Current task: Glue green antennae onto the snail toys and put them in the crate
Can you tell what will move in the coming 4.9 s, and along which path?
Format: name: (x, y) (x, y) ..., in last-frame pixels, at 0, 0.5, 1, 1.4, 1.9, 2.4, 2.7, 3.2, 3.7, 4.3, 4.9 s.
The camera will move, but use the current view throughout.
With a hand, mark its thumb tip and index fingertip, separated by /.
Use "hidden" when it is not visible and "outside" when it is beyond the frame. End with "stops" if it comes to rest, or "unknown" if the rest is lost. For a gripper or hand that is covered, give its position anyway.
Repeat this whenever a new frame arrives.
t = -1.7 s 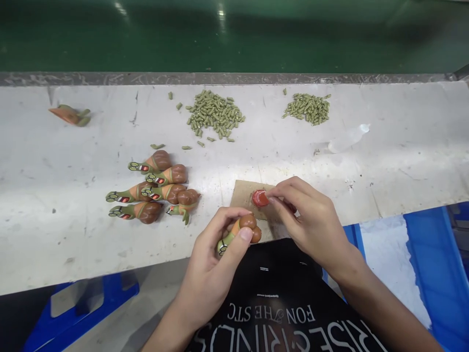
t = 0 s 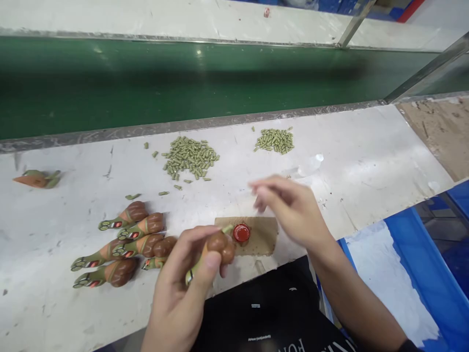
green and brown snail toy: (214, 253) (205, 259) (219, 243) (219, 254) (209, 255) (223, 259) (229, 258) (245, 265) (320, 274) (390, 248) (354, 220)
small green antenna: (227, 229) (216, 231) (223, 216) (222, 226) (206, 236) (223, 238) (230, 238) (250, 249) hidden hidden hidden
small green antenna: hidden hidden hidden (243, 249) (242, 235) (245, 242) (245, 241) (258, 251) hidden hidden hidden
left hand: (212, 248)/(217, 236) (221, 253)/(217, 241) (238, 238)/(226, 229) (238, 248)/(223, 236) (215, 254)/(220, 251) (233, 259)/(236, 248) (239, 256)/(240, 244) (254, 267)/(253, 255) (341, 271)/(322, 258) (331, 242)/(327, 244) (321, 243)/(314, 242)
right hand: (255, 190)/(246, 186) (259, 155)/(255, 159) (240, 245)/(240, 249) (243, 246)/(244, 248) (246, 236)/(238, 240) (247, 237)/(247, 240) (247, 240)/(247, 240) (258, 249)/(253, 255) (334, 284)/(321, 261) (376, 239)/(376, 242) (347, 214)/(349, 216)

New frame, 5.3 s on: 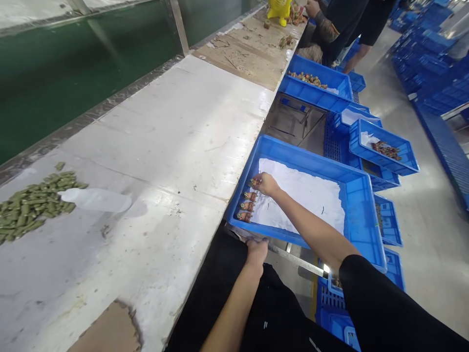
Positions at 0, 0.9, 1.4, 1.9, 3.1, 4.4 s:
green and brown snail toy: (256, 183) (254, 187) (247, 193) hidden hidden hidden
left hand: (263, 230)/(259, 231) (265, 224)/(261, 223) (256, 234)/(250, 227) (253, 247)/(248, 244) unknown
right hand: (249, 183)/(252, 181) (249, 188)/(251, 185) (256, 195)/(259, 193) (247, 214)/(249, 211) outside outside

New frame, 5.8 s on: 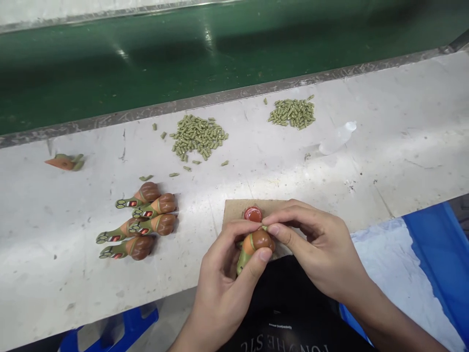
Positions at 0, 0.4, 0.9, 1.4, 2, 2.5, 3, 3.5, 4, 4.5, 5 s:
green and brown snail toy: (254, 248) (248, 252) (238, 253) (228, 254) (231, 245) (219, 267) (217, 247) (222, 247) (228, 247) (221, 249) (227, 238)
small green antenna: (265, 227) (256, 225) (245, 222) (236, 220) (222, 221) (216, 241) (215, 226) (224, 228) (230, 228) (222, 231) (228, 217)
small green antenna: hidden hidden hidden hidden (259, 223) (253, 234) (249, 217) (251, 216) (249, 214) (251, 217) (254, 221)
left hand: (265, 243)/(267, 229) (252, 245)/(255, 232) unknown
right hand: (269, 224)/(261, 227) (260, 230)/(250, 231) (288, 125)/(277, 125) (288, 153)/(279, 151) (260, 213)/(255, 218) (258, 231)/(250, 235) (257, 217)/(244, 223) (259, 215)/(247, 223) (260, 217)/(247, 220) (259, 217)/(248, 221) (259, 216)/(253, 219)

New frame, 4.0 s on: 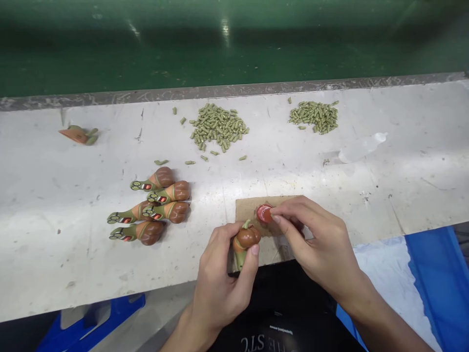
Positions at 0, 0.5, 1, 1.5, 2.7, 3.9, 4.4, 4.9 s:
green and brown snail toy: (245, 242) (241, 243) (253, 233) (262, 236) hidden (373, 227) hidden hidden
small green antenna: (247, 224) (241, 225) (252, 212) (262, 217) hidden hidden hidden hidden
small green antenna: (270, 212) (272, 215) (282, 219) (281, 224) hidden hidden hidden hidden
left hand: (251, 242)/(251, 231) (247, 245)/(248, 227) (263, 235)/(264, 222) (272, 240)/(274, 224) unknown
right hand: (281, 216)/(269, 217) (279, 216)/(269, 219) (286, 215)/(282, 217) (285, 221)/(281, 221) (357, 297)/(359, 280) (368, 214)/(372, 217) unknown

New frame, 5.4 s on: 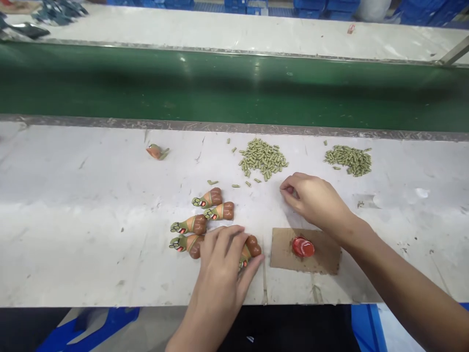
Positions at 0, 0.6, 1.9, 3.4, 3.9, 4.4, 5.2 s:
green and brown snail toy: (248, 251) (260, 250) (303, 300) hidden hidden hidden (297, 288)
small green antenna: (281, 189) (287, 235) (316, 249) hidden hidden hidden (296, 264)
small green antenna: hidden hidden hidden hidden hidden (339, 275) (322, 250)
left hand: (253, 252)/(251, 240) (277, 240)/(281, 240) (314, 297)/(310, 285) unknown
right hand: (288, 192)/(283, 196) (290, 236)/(291, 235) (324, 253)/(314, 254) (345, 261)/(342, 254) (343, 167)/(333, 168) (342, 270)/(335, 272) (327, 254)/(320, 256)

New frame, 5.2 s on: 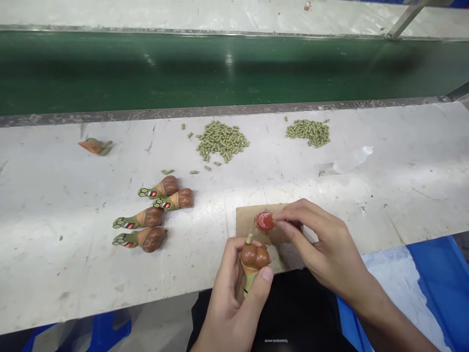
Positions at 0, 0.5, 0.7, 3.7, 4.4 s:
green and brown snail toy: (254, 263) (249, 260) (251, 258) (381, 233) hidden
right hand: (279, 223)/(270, 227) (274, 220)/(265, 224) (275, 221)/(266, 226) (376, 221)/(377, 223) unknown

